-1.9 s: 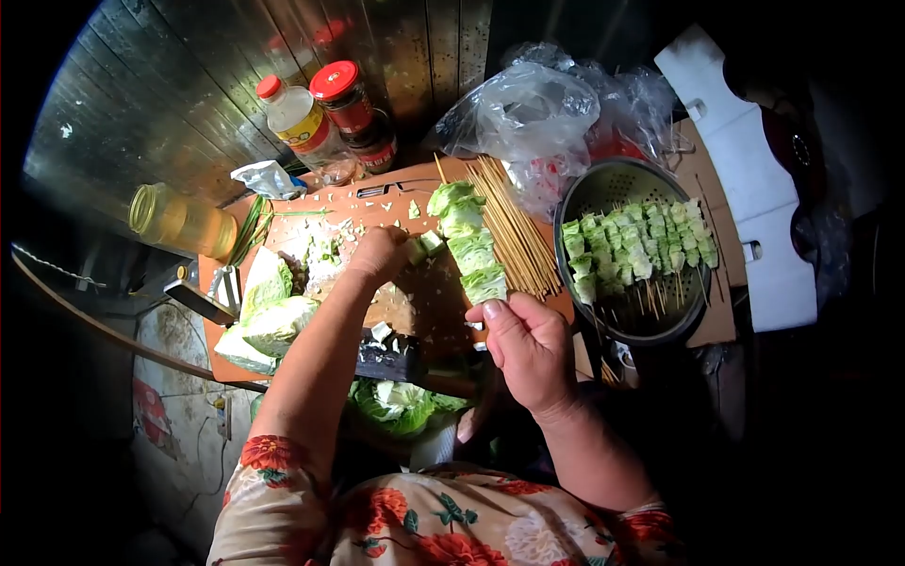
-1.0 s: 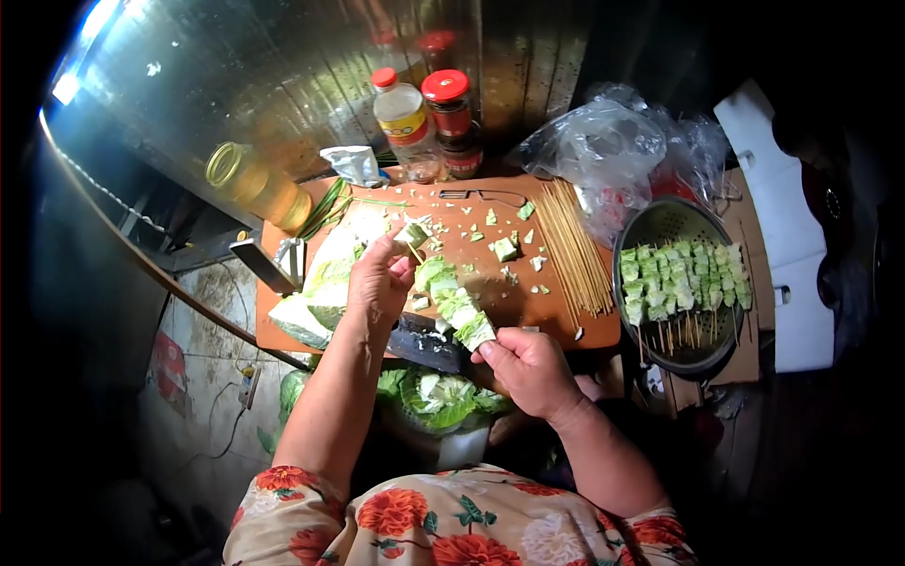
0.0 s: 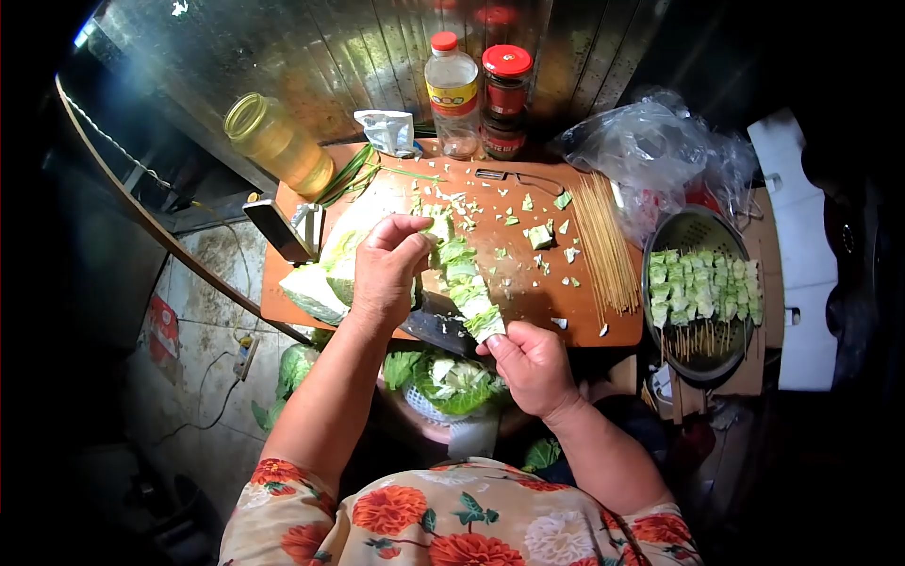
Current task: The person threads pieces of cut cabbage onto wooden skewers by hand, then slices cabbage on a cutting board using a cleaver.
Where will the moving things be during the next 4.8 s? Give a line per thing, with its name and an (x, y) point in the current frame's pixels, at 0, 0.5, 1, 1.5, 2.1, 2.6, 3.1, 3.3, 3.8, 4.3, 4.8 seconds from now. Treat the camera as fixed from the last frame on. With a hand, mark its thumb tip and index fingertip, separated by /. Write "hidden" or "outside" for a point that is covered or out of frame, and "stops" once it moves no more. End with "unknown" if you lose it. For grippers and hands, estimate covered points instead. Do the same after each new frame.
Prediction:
wooden skewer loaded with cabbage: (468, 287) (466, 284) (475, 289) (620, 245) (690, 291) stops
small square cabbage piece: (437, 226) (434, 227) (449, 239) (616, 206) hidden hidden hidden hidden hidden hidden hidden
cleaver with wooden handle: (440, 328) (440, 328) (440, 328) (440, 328) (440, 328) (440, 328) (440, 328) (454, 327) (453, 323) (477, 334) (486, 311)
left hand: (424, 235)/(426, 223) (426, 238)/(420, 210) (430, 255)/(425, 209) (480, 274)/(470, 264) outside unknown
right hand: (491, 335)/(483, 350) (491, 337)/(484, 348) (493, 355)/(495, 350) (623, 304)/(615, 312) (691, 332)/(689, 336) (689, 331)/(688, 334) (620, 328)/(631, 313) (524, 374)/(535, 355) (499, 372)/(501, 358) (521, 384)/(531, 369) (527, 355)/(536, 339)

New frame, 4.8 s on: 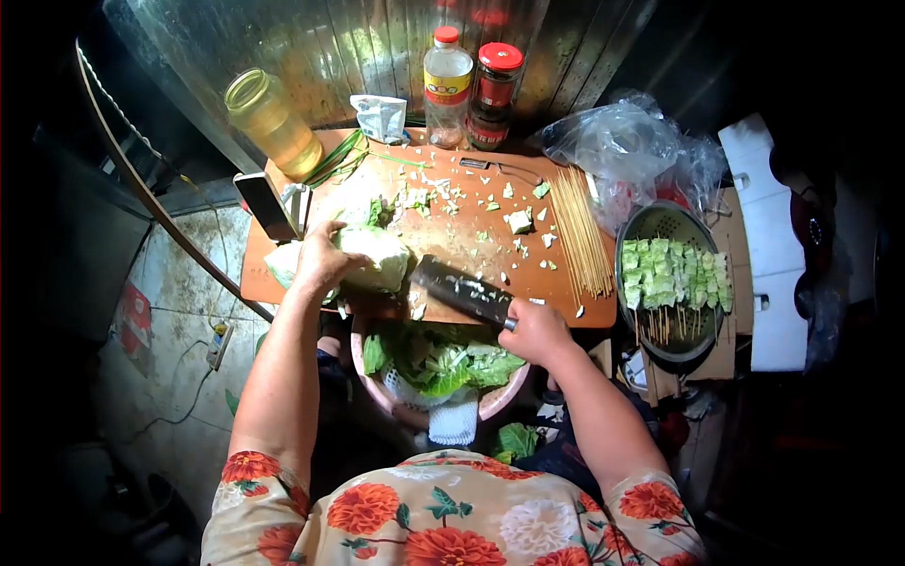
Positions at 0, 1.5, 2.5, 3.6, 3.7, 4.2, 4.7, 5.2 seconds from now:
cleaver with wooden handle: (467, 293) (479, 258) (479, 258) (479, 258) (479, 258) (479, 258) (479, 258) (469, 260)
large cabbage wedge: (369, 260) (433, 278) (435, 283) (438, 284) (438, 283) (444, 291) (399, 249) (380, 251)
pale cabbage heart chunk: hidden hidden hidden hidden hidden (470, 271) (473, 263) (452, 299)
left hand: (362, 262)/(338, 230) (399, 284)/(381, 271) (431, 287)/(421, 260) (435, 292)/(420, 254) (437, 292)/(419, 256) (437, 292)/(422, 257) (388, 259)/(369, 231) (427, 298)/(406, 282)
right hand: (509, 330)/(517, 316) (446, 301)/(442, 271) (441, 307)/(455, 276) (450, 299)/(460, 279) (452, 297)/(463, 277) (470, 277)/(479, 259) (475, 275)/(481, 253) (495, 300)/(500, 271)

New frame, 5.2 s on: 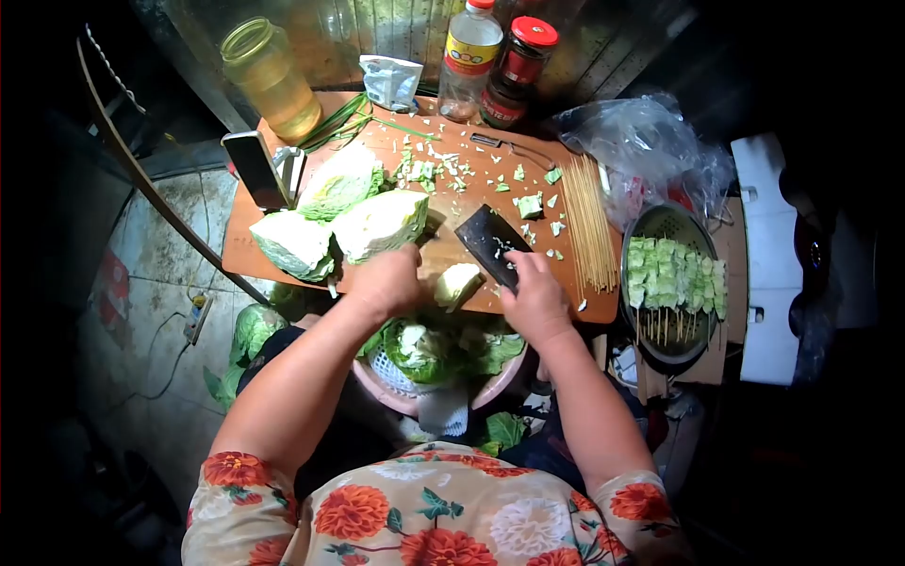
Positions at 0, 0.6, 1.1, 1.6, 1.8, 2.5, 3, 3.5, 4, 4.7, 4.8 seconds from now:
cleaver with wooden handle: (495, 248) (530, 260) (505, 272) (507, 267) (498, 263) (522, 254) (521, 254) (520, 247) (506, 260) (497, 249) (496, 250)
pale cabbage heart chunk: (457, 284) (470, 276) (468, 275) (469, 274) (469, 275) (481, 246) (480, 245) (473, 248) stops
left hand: (430, 282)/(407, 262) (458, 264)/(453, 238) (464, 266)/(446, 253) (460, 263)/(444, 251) (463, 267)/(447, 249) (473, 247)/(455, 255) (470, 247)/(453, 253) (458, 249)/(457, 258) (460, 248)/(454, 257) (447, 251)/(442, 255) (446, 250)/(439, 255)
right hand: (503, 289)/(511, 259) (529, 314)/(533, 288) (491, 337)/(498, 321) (495, 329)/(498, 318) (487, 320)/(493, 304) (504, 325)/(506, 309) (506, 318)/(507, 306) (500, 305)/(502, 290) (495, 325)/(495, 311) (487, 305)/(487, 298) (484, 306)/(485, 297)

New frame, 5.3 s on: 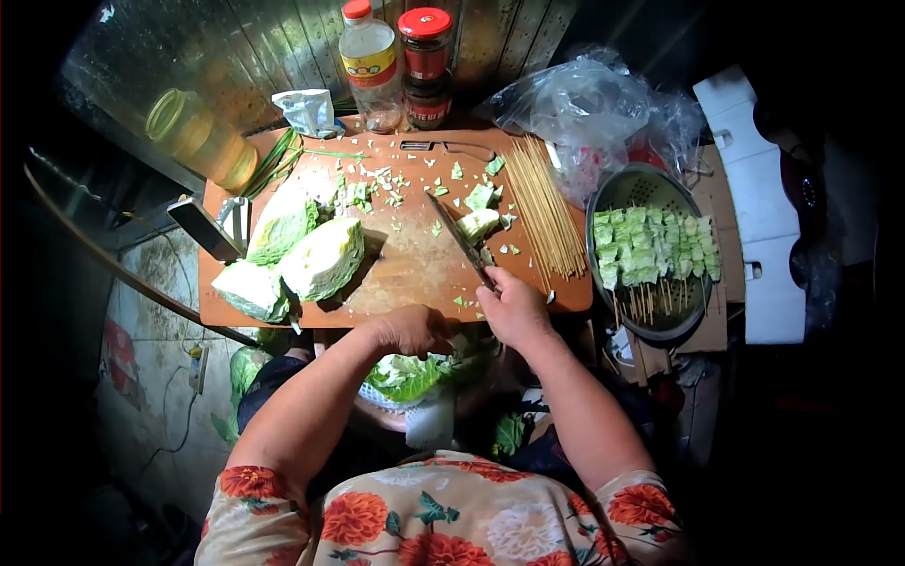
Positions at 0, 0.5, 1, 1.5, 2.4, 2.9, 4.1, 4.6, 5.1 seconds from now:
cleaver with wooden handle: (461, 241) (422, 259) (416, 274) (410, 273) (405, 263) (446, 225) (396, 281) (390, 268) (382, 266)
large cabbage wedge: (322, 259) (328, 256) (344, 259) (374, 280) (374, 278) (369, 281) (377, 279) (376, 279) (332, 273)
leafy cabbage tip piece: hidden hidden hidden hidden (403, 249) (449, 212) stops
left hand: (450, 346)/(445, 344) (314, 253)/(294, 237) (336, 257)/(303, 237) (373, 266)/(357, 247) (376, 267)/(356, 251) (367, 271)/(355, 254) (368, 265)/(358, 253) (371, 270)/(359, 255) (326, 259)/(317, 242)
right hand: (480, 290)/(489, 270) (443, 316)/(446, 300) (437, 329)/(439, 312) (438, 331)/(443, 310) (435, 313)/(431, 302) (463, 272)/(463, 268) (436, 340)/(437, 316) (425, 317)/(428, 309) (416, 316)/(421, 294)

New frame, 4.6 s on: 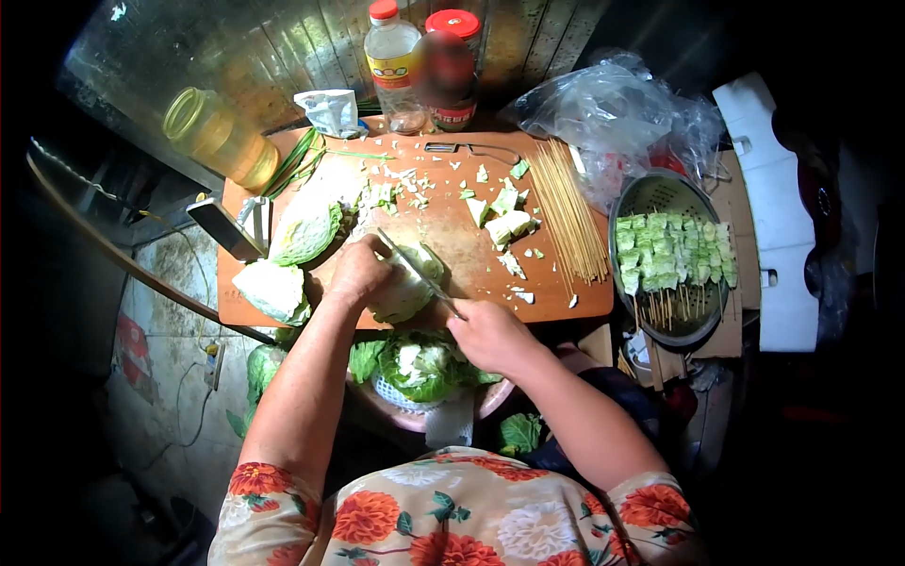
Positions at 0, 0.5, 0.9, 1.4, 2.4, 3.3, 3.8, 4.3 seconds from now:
cleaver with wooden handle: (417, 272) (409, 269) (461, 245) (451, 273) (438, 281) (430, 285) (464, 250) (469, 244)
large cabbage wedge: (402, 282) (357, 275) (342, 279) stops
left hand: (396, 272)/(384, 257) (350, 261)/(341, 243) (422, 260)/(424, 245) (419, 261)/(401, 266) (408, 264)/(398, 266) (415, 269)/(403, 263) (424, 278)/(413, 267) (423, 254)/(419, 251)
right hand: (452, 322)/(454, 313) (442, 320)/(447, 297) (478, 312)/(476, 311) (469, 334)/(473, 329) (466, 338)/(470, 326) (453, 335)/(456, 321) (475, 304)/(480, 305) (480, 298)/(485, 311)

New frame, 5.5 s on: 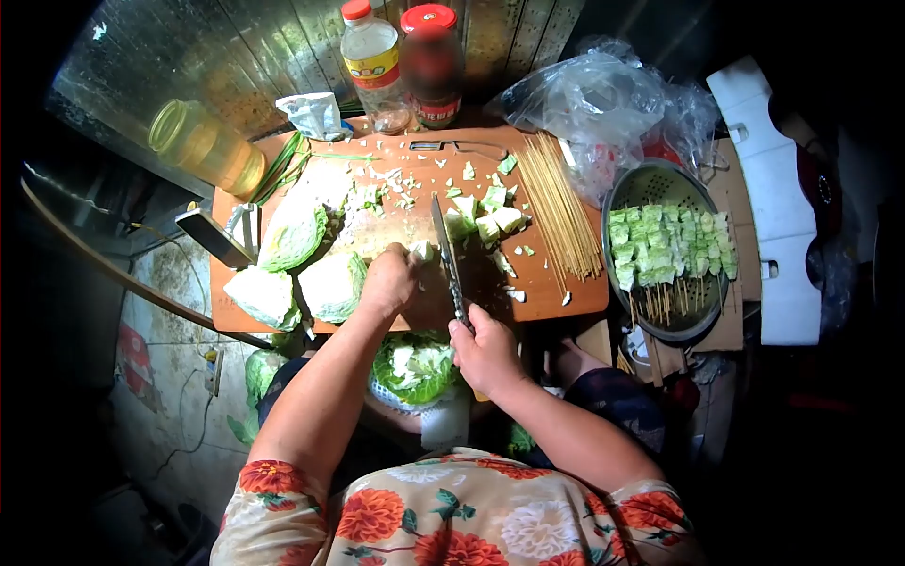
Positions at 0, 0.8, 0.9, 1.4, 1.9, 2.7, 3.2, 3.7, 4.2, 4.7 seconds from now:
cleaver with wooden handle: (448, 259) (439, 274) (424, 290) (405, 308) (385, 316) (377, 297) (370, 284) (422, 244) (430, 281) (431, 290)
large cabbage wedge: (332, 284) (332, 284) (338, 293) (339, 291) (374, 296) (367, 299) (335, 295) (321, 286) stops
thick cabbage strip: (420, 252) (432, 224) stops
thick cabbage strip: hidden hidden hidden hidden hidden (390, 284) (390, 284) (396, 296) (414, 268) (420, 267)
left hand: (417, 255)/(406, 263) (371, 238)/(370, 224) (341, 253)/(335, 236) (335, 290)/(319, 261) (371, 290)/(354, 273) (371, 290)/(353, 285) (342, 281)/(328, 257) (383, 293)/(392, 272) (404, 284)/(395, 260) (416, 280)/(404, 262)
right hand: (452, 323)/(459, 328) (453, 347)/(463, 343) (441, 362)/(449, 356) (418, 376)/(420, 373) (418, 380)/(423, 344) (408, 359)/(414, 340) (402, 342)/(410, 329) (431, 323)/(434, 318) (454, 353)/(461, 334) (465, 357)/(477, 345)

